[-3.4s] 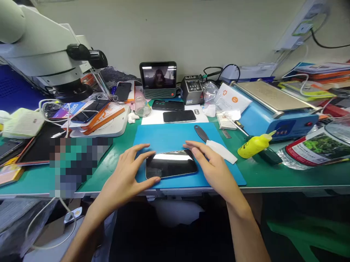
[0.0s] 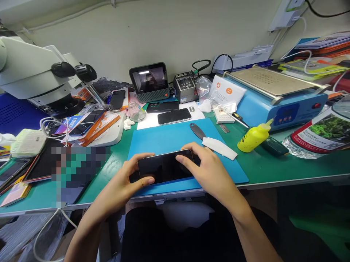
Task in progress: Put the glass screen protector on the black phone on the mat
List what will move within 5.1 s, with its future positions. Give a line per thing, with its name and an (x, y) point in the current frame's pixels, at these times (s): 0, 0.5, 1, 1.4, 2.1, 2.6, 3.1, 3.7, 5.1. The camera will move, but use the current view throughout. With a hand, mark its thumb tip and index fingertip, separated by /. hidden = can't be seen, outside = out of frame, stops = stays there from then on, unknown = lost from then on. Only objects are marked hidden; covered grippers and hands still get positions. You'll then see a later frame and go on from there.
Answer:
left hand: (152, 175)/(152, 155) (151, 171)/(151, 156) (155, 160)/(154, 156) (152, 165)/(152, 152) (151, 175)/(154, 154) (147, 177)/(153, 162) (141, 175)/(154, 161) (140, 175)/(156, 162) (140, 175)/(153, 162)
right hand: (179, 152)/(180, 154) (186, 147)/(179, 156) (189, 147)/(179, 145) stops

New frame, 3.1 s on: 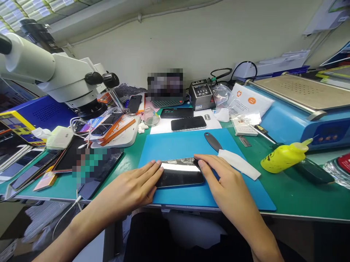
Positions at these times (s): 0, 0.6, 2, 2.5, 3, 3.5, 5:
left hand: (151, 183)/(165, 170) (150, 183)/(167, 171) (150, 183)/(163, 171) (148, 181)/(164, 170) (147, 180)/(164, 170) (155, 183)/(163, 169) (153, 181)/(155, 160)
right hand: (201, 160)/(192, 157) (202, 160)/(193, 157) (202, 160)/(193, 157) (202, 160)/(194, 158) (183, 177)/(189, 154) (186, 174)/(189, 156) (186, 174)/(190, 154)

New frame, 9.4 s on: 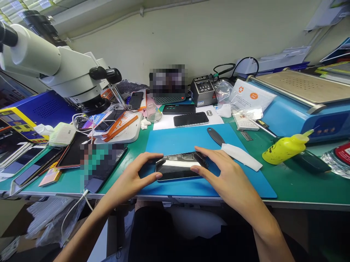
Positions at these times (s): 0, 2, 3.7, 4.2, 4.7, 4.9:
glass screen protector: (180, 165) (173, 142) stops
yellow squeeze bottle: (283, 149) (283, 149) hidden hidden (239, 173) (228, 172)
left hand: (160, 172)/(163, 155) (174, 177)/(169, 157) (174, 181)/(167, 144) (172, 179)/(168, 145) (154, 155)/(161, 142) (152, 158)/(161, 144)
right hand: (193, 162)/(194, 147) (286, 167)/(340, 147) unknown

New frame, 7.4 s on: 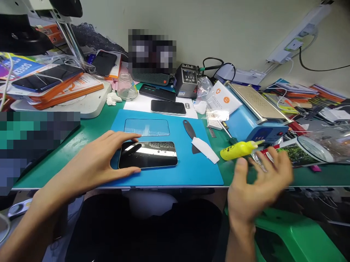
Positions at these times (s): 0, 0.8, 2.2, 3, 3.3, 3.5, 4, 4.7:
white cleaning cloth: (206, 150) (184, 142) (164, 139) (163, 152) (160, 142) (160, 142) (159, 157) (150, 147)
right hand: (240, 159)/(281, 148) (193, 146)/(189, 145) (161, 162)/(161, 139) (162, 183)/(162, 154) (154, 164)/(155, 140) (153, 167)/(157, 142) (152, 193)/(156, 163) (140, 182)/(148, 151)

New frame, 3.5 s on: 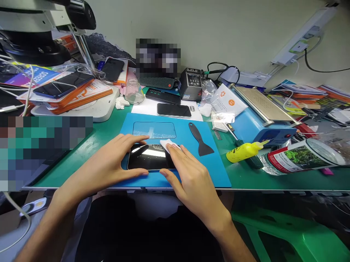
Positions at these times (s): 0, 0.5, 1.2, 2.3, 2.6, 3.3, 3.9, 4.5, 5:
white cleaning cloth: (167, 145) (166, 160) (158, 150) (148, 160) (142, 141) (131, 147) (129, 162) (134, 158) (133, 151)
left hand: (149, 170)/(150, 137) (148, 171)/(149, 138) (148, 168)/(150, 137) (83, 127)/(102, 120) (106, 140)/(104, 157) (100, 139)/(96, 156) (99, 140)/(95, 156) (98, 140)/(95, 156) (99, 142)/(94, 157)
right hand: (162, 170)/(165, 146) (161, 195)/(164, 166) (150, 184)/(157, 154) (140, 199)/(146, 167) (136, 165)/(141, 142) (124, 178)/(130, 150) (123, 202)/(128, 168) (124, 196)/(132, 165) (109, 188)/(126, 156)

